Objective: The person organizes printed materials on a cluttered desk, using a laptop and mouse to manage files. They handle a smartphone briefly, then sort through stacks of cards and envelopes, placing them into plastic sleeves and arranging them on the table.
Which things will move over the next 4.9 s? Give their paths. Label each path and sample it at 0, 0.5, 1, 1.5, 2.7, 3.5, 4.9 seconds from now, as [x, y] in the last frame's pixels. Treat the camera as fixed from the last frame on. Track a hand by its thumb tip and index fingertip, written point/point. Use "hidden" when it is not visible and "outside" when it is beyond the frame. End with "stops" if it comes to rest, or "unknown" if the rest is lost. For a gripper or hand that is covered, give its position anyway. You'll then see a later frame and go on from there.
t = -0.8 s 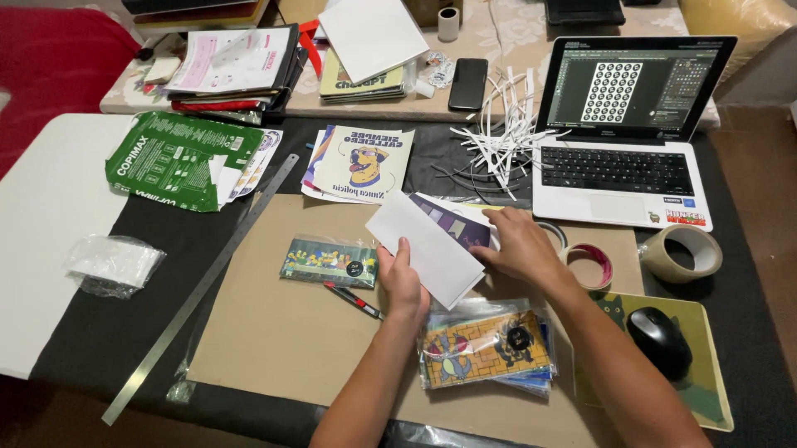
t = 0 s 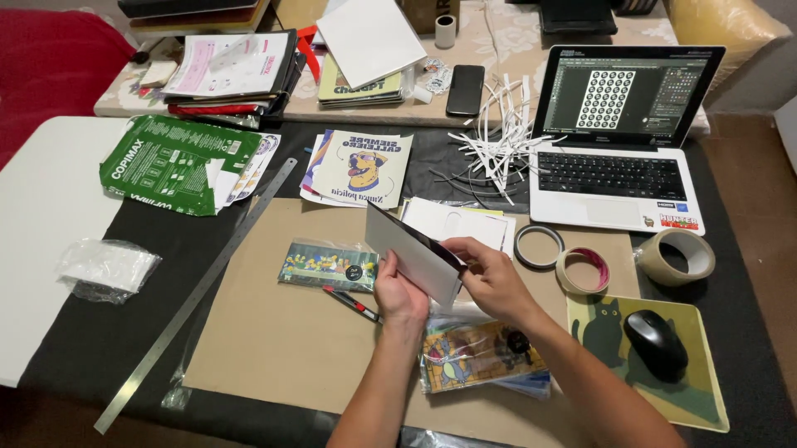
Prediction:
bunch of white-backed cards: [415, 254] [413, 258] [238, 302] [240, 342] stops
sleeved orange brick-pattern card: [481, 352] [481, 352] [481, 352] [481, 352] [449, 328] [334, 259] hidden
sleeved green Pokemon card: hidden hidden hidden hidden [489, 364] [483, 347] [298, 256]
left hand: [386, 247]/[394, 247] [387, 250]/[388, 241] [229, 311]/[216, 318] [276, 315]/[242, 310] [403, 316]/[407, 307] [437, 340]/[424, 307] [336, 258]/[332, 253]
right hand: [464, 270]/[439, 244] [445, 308]/[431, 269] [458, 323]/[442, 299] [484, 397]/[464, 307] [492, 372]/[499, 292] [501, 321]/[504, 311] [493, 305]/[495, 275]

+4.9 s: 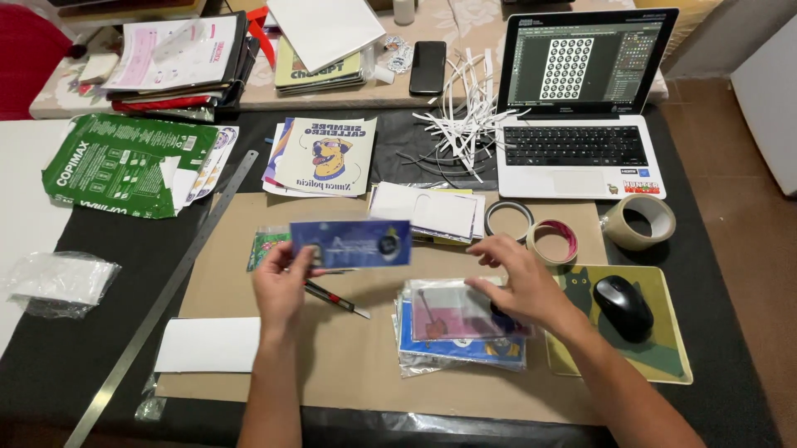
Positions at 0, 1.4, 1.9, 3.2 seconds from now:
sleeved pink card: [468, 312] [306, 241] [311, 243] hidden
sleeved blue card with white oval logo: [464, 345] [463, 333] [458, 304] [312, 255]
sleeved blue card with white oval logo: hidden hidden [466, 342] [402, 282]
left hand: [309, 248]/[304, 243] [280, 261]/[250, 253] [422, 314]/[410, 285] [355, 265]/[350, 250]
right hand: [470, 283]/[471, 252] [478, 333]/[483, 301] [480, 283]/[482, 276] [489, 287]/[479, 268]

